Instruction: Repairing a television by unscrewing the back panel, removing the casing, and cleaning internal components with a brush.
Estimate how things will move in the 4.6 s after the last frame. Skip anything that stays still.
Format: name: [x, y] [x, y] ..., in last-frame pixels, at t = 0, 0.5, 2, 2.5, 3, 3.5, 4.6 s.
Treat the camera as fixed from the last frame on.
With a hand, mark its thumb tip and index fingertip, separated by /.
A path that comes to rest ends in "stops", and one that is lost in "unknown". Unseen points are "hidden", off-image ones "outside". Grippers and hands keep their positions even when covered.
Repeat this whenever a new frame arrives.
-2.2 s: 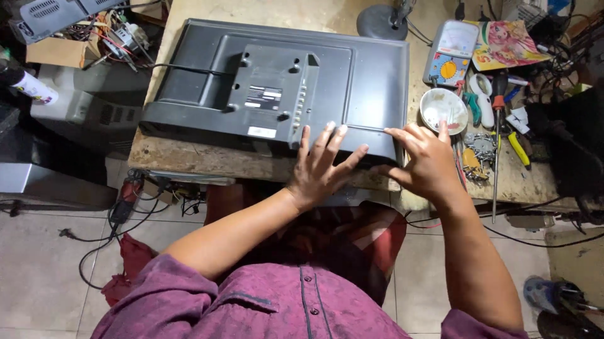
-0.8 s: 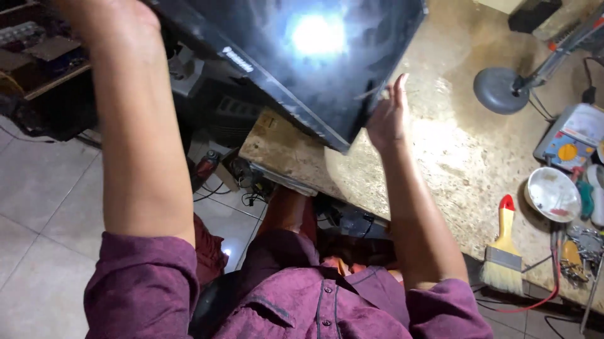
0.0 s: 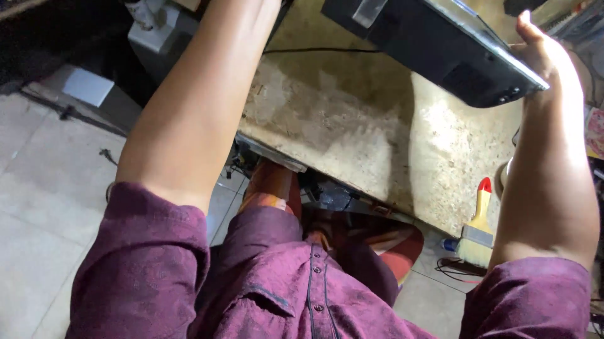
black Panasonic flat-screen television: [434, 45] [363, 53] [360, 107] stops
black power cord with plug: [316, 50] hidden hidden hidden hidden [262, 85] [172, 237]
left hand: outside/[211, 12] [273, 63]/[279, 65] [167, 157]/[183, 160] [198, 179]/[190, 164] [207, 125]/[216, 109] [253, 108]/[249, 106] [179, 240]/[193, 233]
right hand: [533, 12]/[504, 47] [517, 74]/[498, 81] [310, 142]/[345, 99] [350, 135]/[373, 106] [410, 240]/[430, 227] [391, 287]/[402, 264] [152, 210]/[153, 202]

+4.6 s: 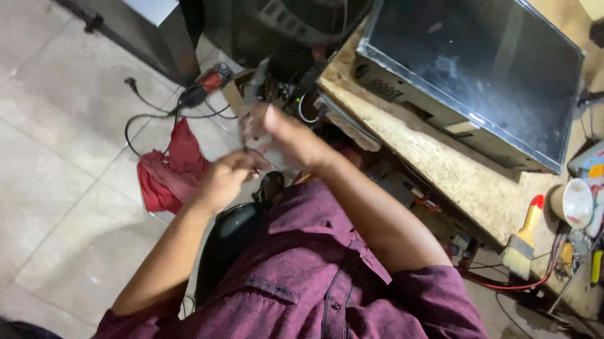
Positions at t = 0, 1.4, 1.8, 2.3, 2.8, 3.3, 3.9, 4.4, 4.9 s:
black power cord with plug: [253, 155] [308, 126] [297, 118] [297, 114] [303, 112] [310, 119] stops
left hand: [247, 163]/[261, 160] [312, 131]/[303, 128] [302, 122]/[295, 120] [301, 118]/[297, 122] [309, 112]/[302, 122] [304, 104]/[301, 100] [285, 23]/[281, 28] [282, 25]/[283, 36] [281, 26]/[283, 37]
right hand: [259, 116]/[241, 115] [350, 202]/[354, 197] [341, 208]/[344, 205] [335, 212]/[337, 207] [328, 205]/[329, 201] stops

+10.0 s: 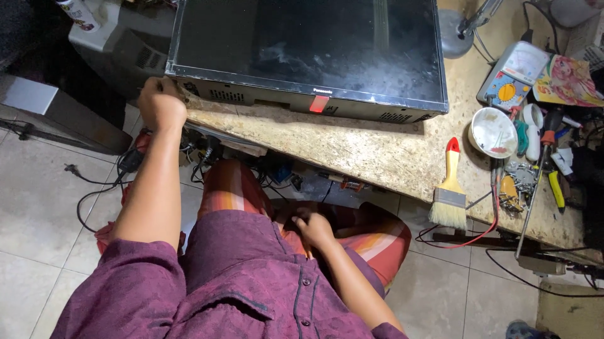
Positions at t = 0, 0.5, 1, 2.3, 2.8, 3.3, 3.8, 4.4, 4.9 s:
black Panasonic flat-screen television: [308, 45] [308, 45] [302, 46] [345, 13] [358, 5] [356, 18] [328, 77] [329, 42] [341, 20]
desk lamp with round grey base: [457, 33] [457, 33] [457, 33] [469, 50] [472, 67] [497, 72] [493, 43] hidden hidden
left hand: [162, 79]/[171, 89] [164, 79]/[174, 86] [179, 75]/[174, 58] [179, 59]/[190, 50] [198, 49]/[208, 47] [170, 6]/[197, 30] outside/[215, 14] outside [174, 14]/[186, 14]
right hand: [291, 217]/[298, 218] [300, 150]/[325, 129] [297, 141]/[330, 121] [478, 43]/[516, 33] [500, 61]/[517, 53] [507, 88]/[507, 91] [483, 40]/[465, 71] [517, 2]/outside [519, 25]/[524, 30]

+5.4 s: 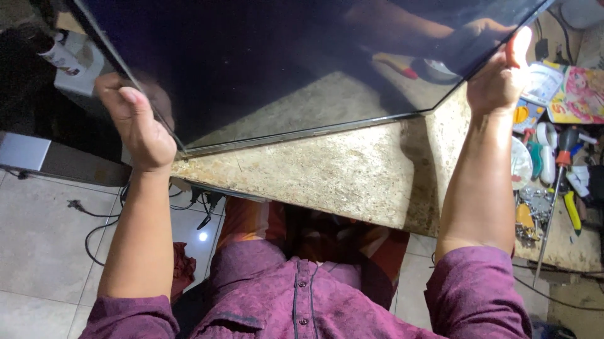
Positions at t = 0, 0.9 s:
black Panasonic flat-screen television: [302, 58] [296, 72]
left hand: [130, 95]/[139, 85] [120, 103]/[142, 65]
right hand: [518, 37]/[502, 18] [523, 49]/[497, 25]

